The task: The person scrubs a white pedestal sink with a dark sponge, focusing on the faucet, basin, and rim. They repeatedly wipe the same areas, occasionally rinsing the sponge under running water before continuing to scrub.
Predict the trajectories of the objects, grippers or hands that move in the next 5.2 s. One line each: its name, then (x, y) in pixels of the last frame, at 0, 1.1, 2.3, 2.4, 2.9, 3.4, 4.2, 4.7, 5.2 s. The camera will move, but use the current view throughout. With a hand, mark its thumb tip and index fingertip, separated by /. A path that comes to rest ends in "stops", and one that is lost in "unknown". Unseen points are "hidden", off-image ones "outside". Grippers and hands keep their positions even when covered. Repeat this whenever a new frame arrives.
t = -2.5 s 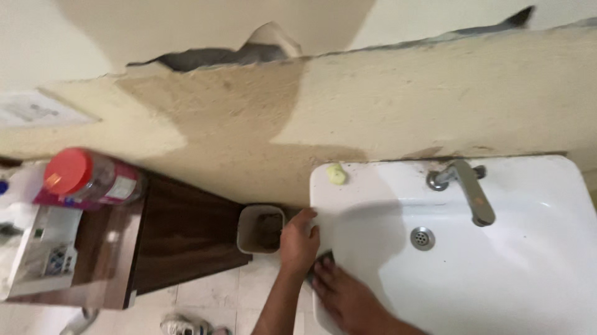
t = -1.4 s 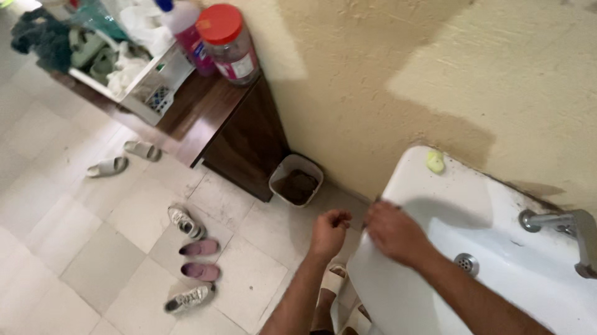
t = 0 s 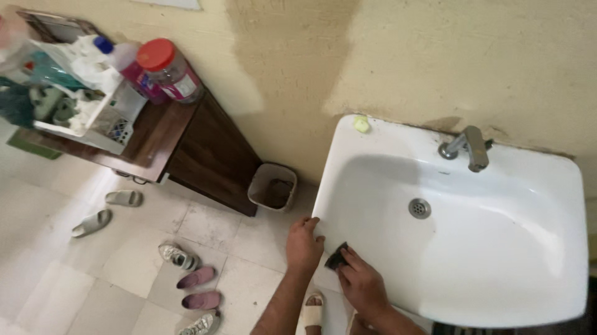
dark scouring sponge: (338, 258) (452, 317) (566, 196) (565, 187) (554, 182) (532, 166) (522, 176) (500, 165) (476, 178)
left hand: (321, 238)/(316, 218) (338, 243)/(335, 225) (453, 326)/(452, 308) (456, 323)/(453, 306) (504, 243)/(504, 219) (499, 201)/(509, 180) (482, 200)/(493, 181) (449, 197)/(453, 177) (433, 190)/(434, 179)
right hand: (338, 270)/(341, 268) (460, 326)/(455, 324) (569, 201)/(575, 192) (568, 191)/(573, 183) (556, 194)/(555, 177) (533, 182)/(531, 166) (528, 196)/(526, 170) (496, 187)/(501, 167) (483, 189)/(474, 174)

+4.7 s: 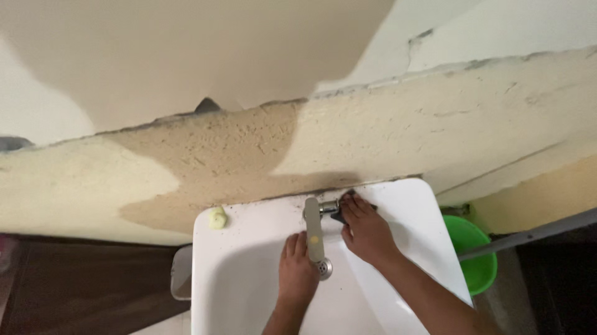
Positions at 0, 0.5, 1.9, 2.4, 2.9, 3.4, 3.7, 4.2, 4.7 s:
dark scouring sponge: (344, 208) (331, 228) (332, 290) (341, 314) outside outside outside outside outside
left hand: (312, 260)/(308, 240) (295, 260)/(293, 247) outside outside outside outside outside outside outside
right hand: (348, 232)/(346, 209) (340, 237)/(328, 224) (344, 298)/(334, 290) (351, 318)/(339, 313) outside outside outside outside outside

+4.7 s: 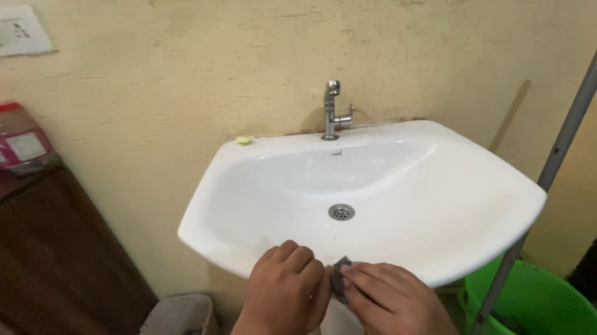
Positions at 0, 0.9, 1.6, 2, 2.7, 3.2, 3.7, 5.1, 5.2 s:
dark scouring sponge: (341, 278) (341, 292) (391, 293) (483, 244) (340, 276) (362, 275) (376, 275) (431, 263) (472, 246)
left hand: (326, 273)/(315, 282) (330, 306)/(331, 285) (366, 322)/(360, 300) (375, 323)/(368, 300) (341, 304)/(336, 291) (329, 305)/(318, 292) (317, 292)/(313, 281) (318, 283)/(315, 289) (319, 282)/(317, 286)
right hand: (358, 301)/(353, 282) (371, 311)/(355, 286) (419, 313)/(405, 283) (498, 257)/(478, 239) (356, 297)/(345, 275) (383, 291)/(373, 266) (390, 287)/(387, 266) (455, 274)/(435, 260) (487, 255)/(471, 241)

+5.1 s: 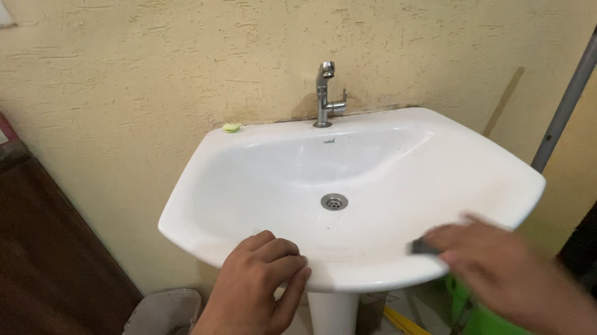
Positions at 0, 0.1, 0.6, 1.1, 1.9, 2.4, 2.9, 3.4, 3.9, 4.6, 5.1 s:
dark scouring sponge: (424, 247) (467, 228) (326, 267) (364, 253) (309, 240) (214, 219) (314, 248) (358, 247) (459, 201) (492, 180) (391, 231)
left hand: (304, 270)/(300, 277) (304, 270)/(302, 274) (306, 266)/(305, 266) (299, 254)/(301, 253) (210, 208)/(227, 199) (197, 200)/(218, 185) (197, 203)/(212, 187) (205, 199)/(211, 183) (207, 199)/(210, 187) (203, 208)/(208, 192) (257, 201)/(255, 184)
right hand: (448, 258)/(428, 243) (482, 237)/(465, 223) (350, 292)/(345, 266) (384, 262)/(380, 255) (314, 244)/(321, 253) (214, 224)/(218, 228) (333, 260)/(315, 254) (385, 261)/(367, 254) (477, 206)/(459, 210) (512, 192)/(492, 183) (409, 234)/(392, 229)

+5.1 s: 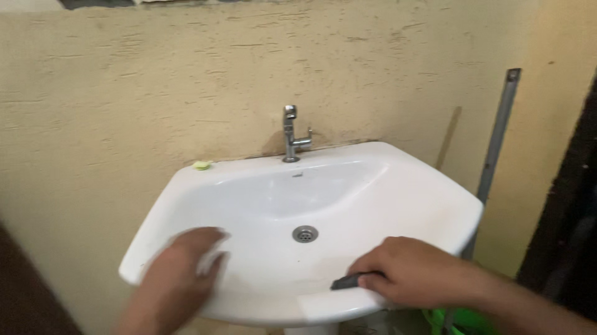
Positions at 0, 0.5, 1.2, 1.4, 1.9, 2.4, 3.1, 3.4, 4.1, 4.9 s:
dark scouring sponge: (349, 281) (270, 190) (283, 189) (280, 187) (292, 190) (296, 206) (241, 183) (229, 161) stops
chrome faucet handle: (306, 142) (306, 142) (306, 142) (306, 142) (306, 142) (302, 151) (300, 137) (295, 130) stops
left hand: (219, 259)/(218, 240) (267, 196)/(277, 187) (283, 212)/(288, 214) (283, 215)/(286, 216) (291, 224)/(296, 220) (297, 224)/(299, 232) (244, 203)/(241, 206) (232, 197)/(223, 197) (300, 207)/(308, 209) (295, 206)/(307, 209)
right hand: (364, 283)/(351, 278) (281, 197)/(278, 198) (300, 210)/(306, 219) (293, 201)/(297, 207) (312, 218)/(310, 223) (301, 150)/(301, 137) (304, 145)/(304, 138) (307, 184)/(314, 190) (296, 223)/(293, 237) (317, 231)/(306, 239)

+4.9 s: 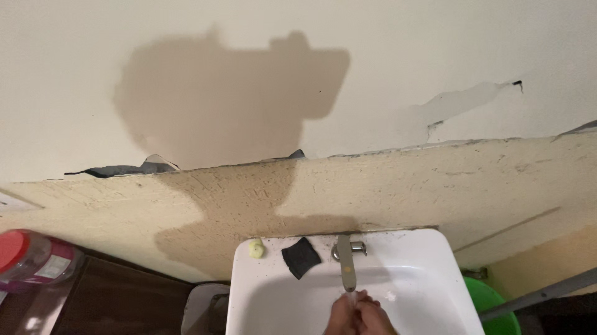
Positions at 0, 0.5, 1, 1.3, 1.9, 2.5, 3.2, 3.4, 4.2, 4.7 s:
left hand: (352, 296)/(360, 296) (349, 293)/(357, 293) (346, 293)/(355, 293) (348, 293)/(357, 293) (353, 306)/(360, 308) (355, 298)/(361, 295) (353, 299)/(363, 299) (356, 301)/(362, 299) (335, 281)/(343, 287) (350, 293)/(358, 297)
right hand: (363, 296)/(354, 300) (347, 305)/(339, 305) (352, 289)/(347, 303) (340, 285)/(344, 300) (359, 319)/(356, 308) (354, 306)/(352, 305) (357, 303)/(355, 302) (359, 304)/(356, 304) (348, 318)/(348, 312) (353, 305)/(353, 303)

